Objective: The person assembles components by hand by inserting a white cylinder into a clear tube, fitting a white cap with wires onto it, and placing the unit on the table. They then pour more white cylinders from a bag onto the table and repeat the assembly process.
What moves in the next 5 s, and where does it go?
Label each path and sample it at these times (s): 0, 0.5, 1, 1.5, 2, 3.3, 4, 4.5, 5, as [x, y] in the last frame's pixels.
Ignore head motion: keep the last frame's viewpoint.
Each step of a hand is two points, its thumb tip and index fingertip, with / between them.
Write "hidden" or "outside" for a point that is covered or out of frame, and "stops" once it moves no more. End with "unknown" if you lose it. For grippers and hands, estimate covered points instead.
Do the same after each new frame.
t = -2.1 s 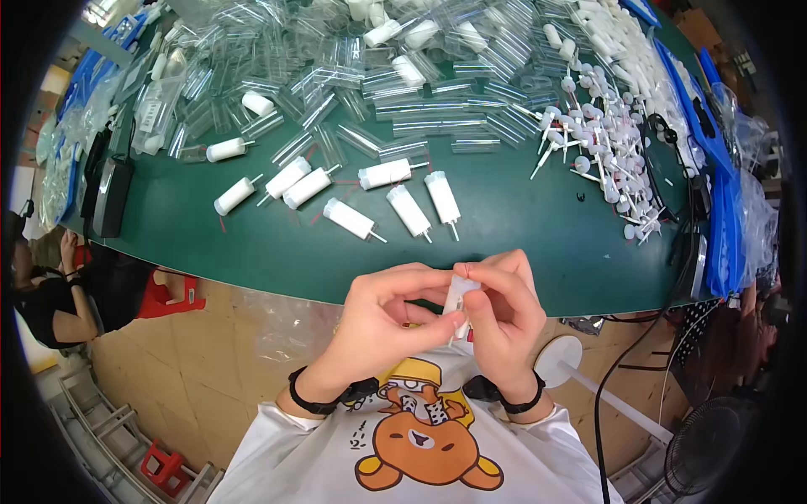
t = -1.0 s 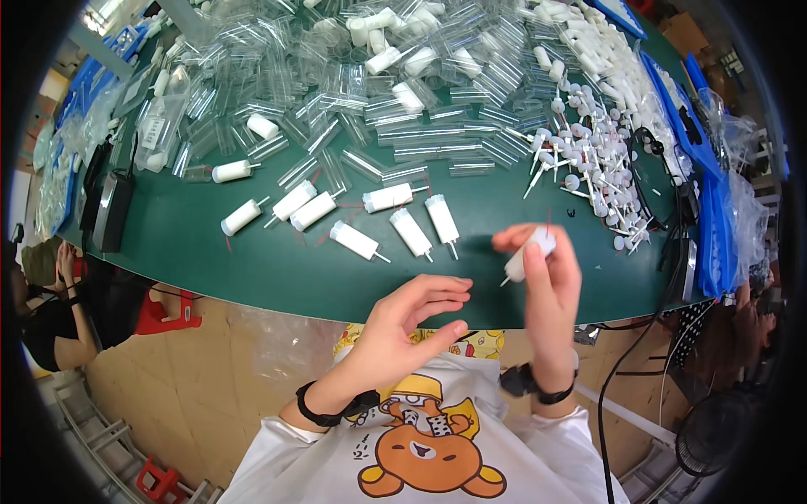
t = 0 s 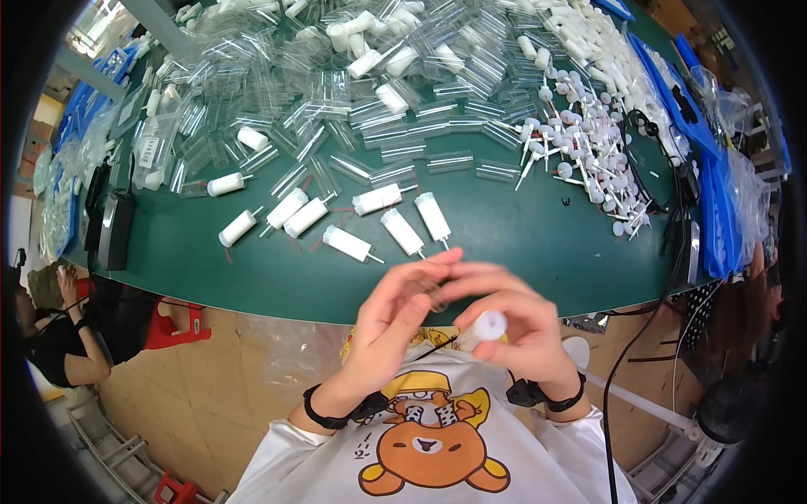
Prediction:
white cylinder with wired cap: [484, 329] [515, 317] [476, 329] [459, 352] [456, 323] [438, 343] [435, 351] [435, 344] [437, 338]
clear plastic tube: [430, 292] [442, 337] [436, 349] [430, 361] [450, 342] hidden [441, 356] [442, 350] [443, 344]
left hand: [421, 296]/[445, 264] [463, 339]/[471, 301] [461, 340]/[448, 320] [455, 386]/[460, 348] [432, 313]/[473, 323] [451, 341]/[454, 348] [440, 345]/[454, 344] [450, 342]/[455, 344] [436, 338]/[449, 336]
right hand: [462, 356]/[459, 317] [490, 336]/[509, 300] [464, 343]/[467, 320] [446, 372]/[438, 340] [473, 327]/[477, 295] [407, 356]/[414, 339] [425, 389]/[420, 345] [426, 366]/[422, 334] [420, 367]/[417, 334]

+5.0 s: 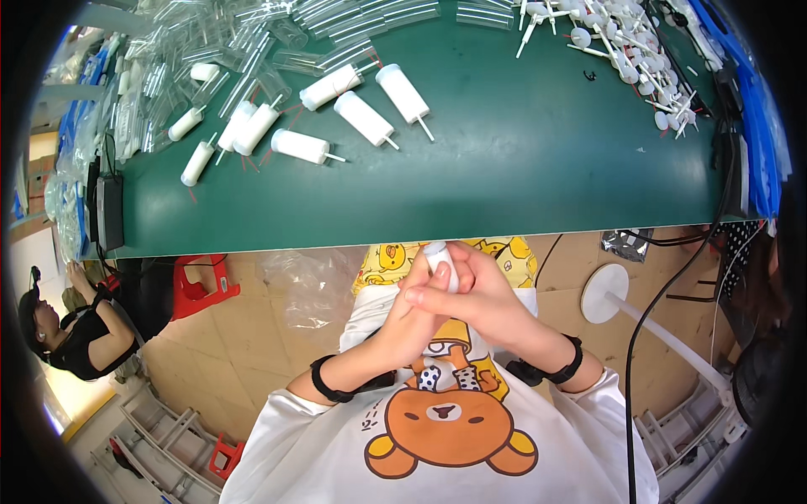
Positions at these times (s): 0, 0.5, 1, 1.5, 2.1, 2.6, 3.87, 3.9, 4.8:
white cylinder with wired cap: [440, 263] [430, 270] [441, 269] [441, 271] [429, 271] [430, 264] [418, 328] [420, 329] [421, 182]
clear plastic tube: [443, 270] [430, 278] hidden hidden hidden hidden [426, 331] [428, 332] [426, 186]
left hand: [437, 262]/[457, 259] [453, 274]/[448, 286] [469, 264]/[462, 287] [466, 274]/[459, 295] [427, 280]/[444, 299] [432, 265]/[447, 287] [376, 356]/[421, 266] [384, 362]/[417, 264] [378, 231]/[352, 141]
right hand: [418, 302]/[416, 259] [415, 299]/[419, 265] [423, 296]/[423, 268] [417, 296]/[422, 255] [408, 319]/[414, 264] [407, 308]/[413, 263] [454, 354]/[473, 337] [454, 350]/[471, 338] [454, 233]/[464, 212]

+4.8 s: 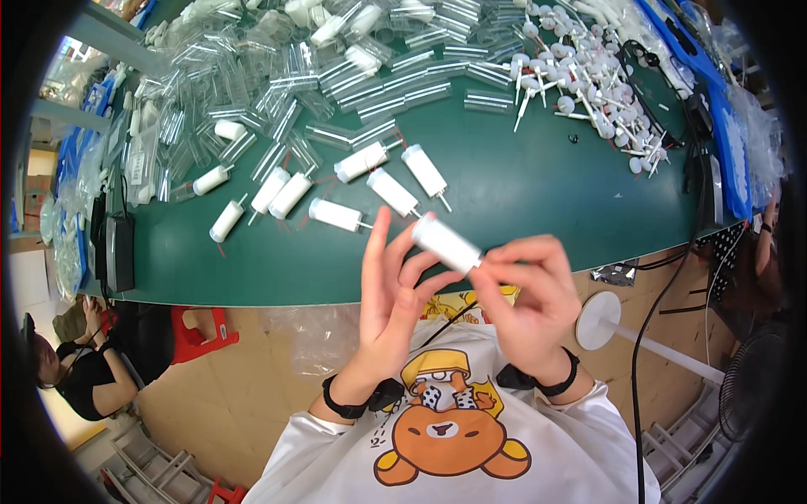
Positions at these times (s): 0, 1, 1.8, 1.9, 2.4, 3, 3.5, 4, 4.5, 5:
white cylinder with wired cap: [445, 244] [457, 180] stops
clear plastic tube: [449, 247] [459, 182] stops
white cap with stem and wires: hidden [608, 135] outside outside [285, 7] outside [542, 383] [557, 317] [563, 270] [573, 288]
white cylinder: hidden hidden hidden hidden hidden hidden [482, 335] [507, 323] [486, 298] [485, 288]
left hand: [412, 285]/[382, 208] [433, 295]/[433, 251] [436, 290]/[437, 249] [437, 290]/[438, 249] [442, 289]/[443, 251] [447, 283]/[451, 245] [435, 301]/[477, 281] [521, 337]/[520, 313] [495, 314]/[496, 285] [498, 307]/[494, 271]
right hand: [470, 283]/[479, 266] [615, 144]/[622, 134] outside outside outside/[294, 8] outside [548, 368]/[526, 370] [565, 355]/[548, 353] [574, 267]/[559, 252] [594, 275]/[575, 277]

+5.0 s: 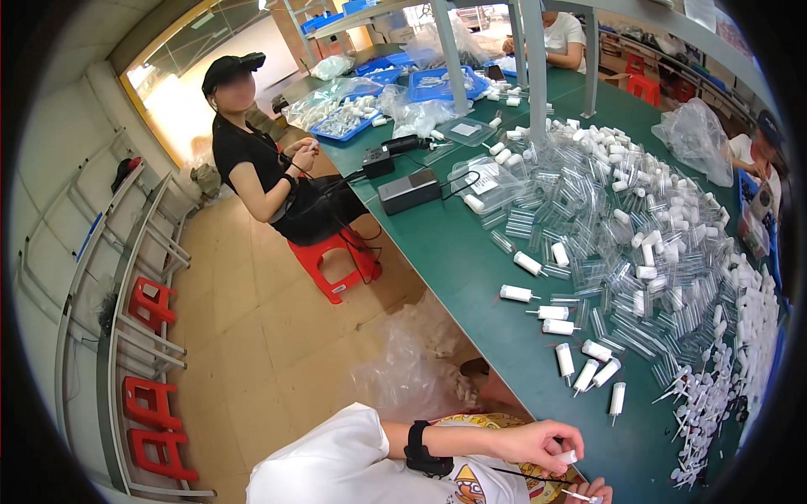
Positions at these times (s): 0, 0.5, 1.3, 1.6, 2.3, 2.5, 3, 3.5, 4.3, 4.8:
white cap with stem and wires: [591, 499] hidden hidden hidden [553, 465] [559, 464] [570, 457] [570, 465] [570, 473] [581, 486]
white cylinder: [566, 457] [574, 452] hidden hidden [550, 441] [560, 447] [554, 467] [559, 473] [557, 467] [570, 480]
left hand: [561, 471]/[578, 454] [572, 466]/[583, 453] [579, 460]/[590, 448] [569, 460]/[583, 450] [553, 447]/[563, 436] [555, 450]/[569, 436] [562, 458]/[576, 450] [556, 474]/[577, 457] [550, 477]/[567, 458] [564, 478]/[570, 473]
right hand: [607, 501]/[598, 494] [603, 497]/[600, 475] [593, 473]/[598, 460] [582, 471]/[592, 455] [551, 471]/[565, 453] [548, 468]/[562, 452] [566, 461]/[578, 449] [566, 469]/[579, 458] [564, 477]/[578, 461] [558, 481]/[583, 460]

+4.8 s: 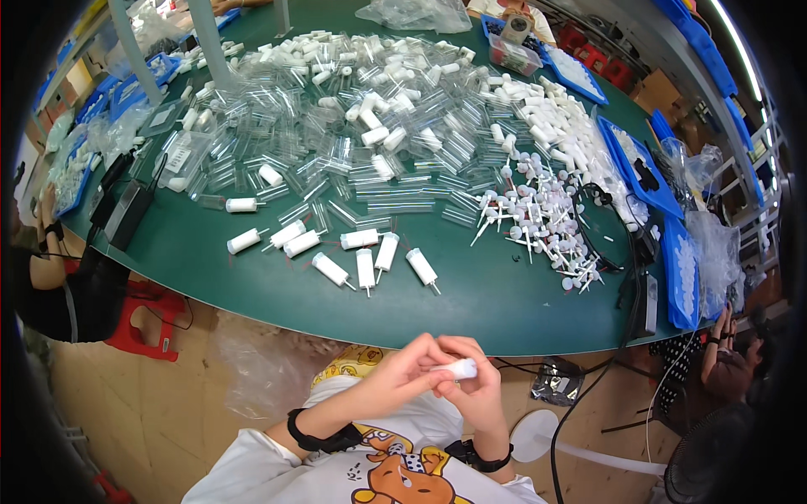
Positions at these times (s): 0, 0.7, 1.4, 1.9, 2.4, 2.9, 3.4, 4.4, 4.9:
white cap with stem and wires: [469, 368] [605, 130] [562, 185] [504, 250] [428, 388] [461, 406] [445, 409] [423, 402] [447, 347]
white cylinder: [451, 370] hidden hidden [493, 262] [471, 350] [450, 413] [425, 411] [404, 404] [434, 361]
clear plastic tube: hidden hidden [504, 185] [448, 249] [402, 363] [411, 387] [405, 393] [393, 406] [430, 366]
left hand: [442, 373]/[443, 364] [353, 336]/[366, 336] [357, 335]/[370, 338] [358, 328]/[383, 331] [392, 354]/[413, 344] [409, 384]/[421, 354] [408, 425]/[406, 404] [401, 422]/[419, 403] [426, 365]/[444, 368]
right hand: [441, 379]/[445, 345] [583, 133]/[575, 134] [487, 152]/[494, 161] [476, 270]/[460, 250] [412, 400]/[407, 378] [433, 417]/[430, 393] [414, 420]/[417, 397] [391, 420]/[392, 398] [444, 378]/[464, 348]

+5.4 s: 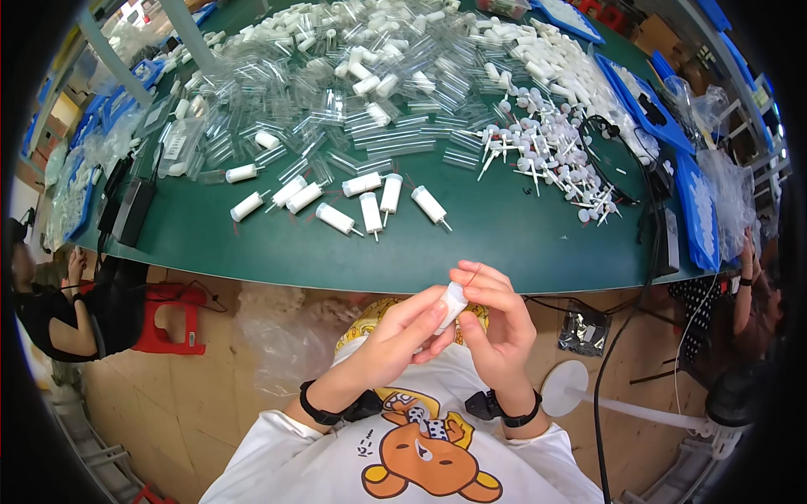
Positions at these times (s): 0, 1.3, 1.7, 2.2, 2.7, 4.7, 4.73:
white cap with stem and wires: [456, 292] [439, 319] [432, 308] [431, 311] [433, 312] [416, 315] [418, 318]
white cylinder: [446, 310] [431, 336] [430, 320] [427, 318] [429, 326] [415, 328] [417, 330]
clear plastic tube: [443, 316] [429, 339] [430, 322] [429, 325] [428, 329] [415, 331] [417, 333]
left hand: [436, 301]/[465, 304] [434, 314]/[453, 330] [436, 314]/[445, 325] [439, 310]/[439, 330] [428, 317]/[440, 325] [421, 334]/[432, 318] [421, 336]/[432, 318]
right hand: [459, 312]/[465, 291] [450, 336]/[449, 312] [412, 340]/[414, 319] [407, 322]/[408, 312] [410, 339]/[409, 317] [427, 339]/[423, 303] [426, 340]/[422, 304]

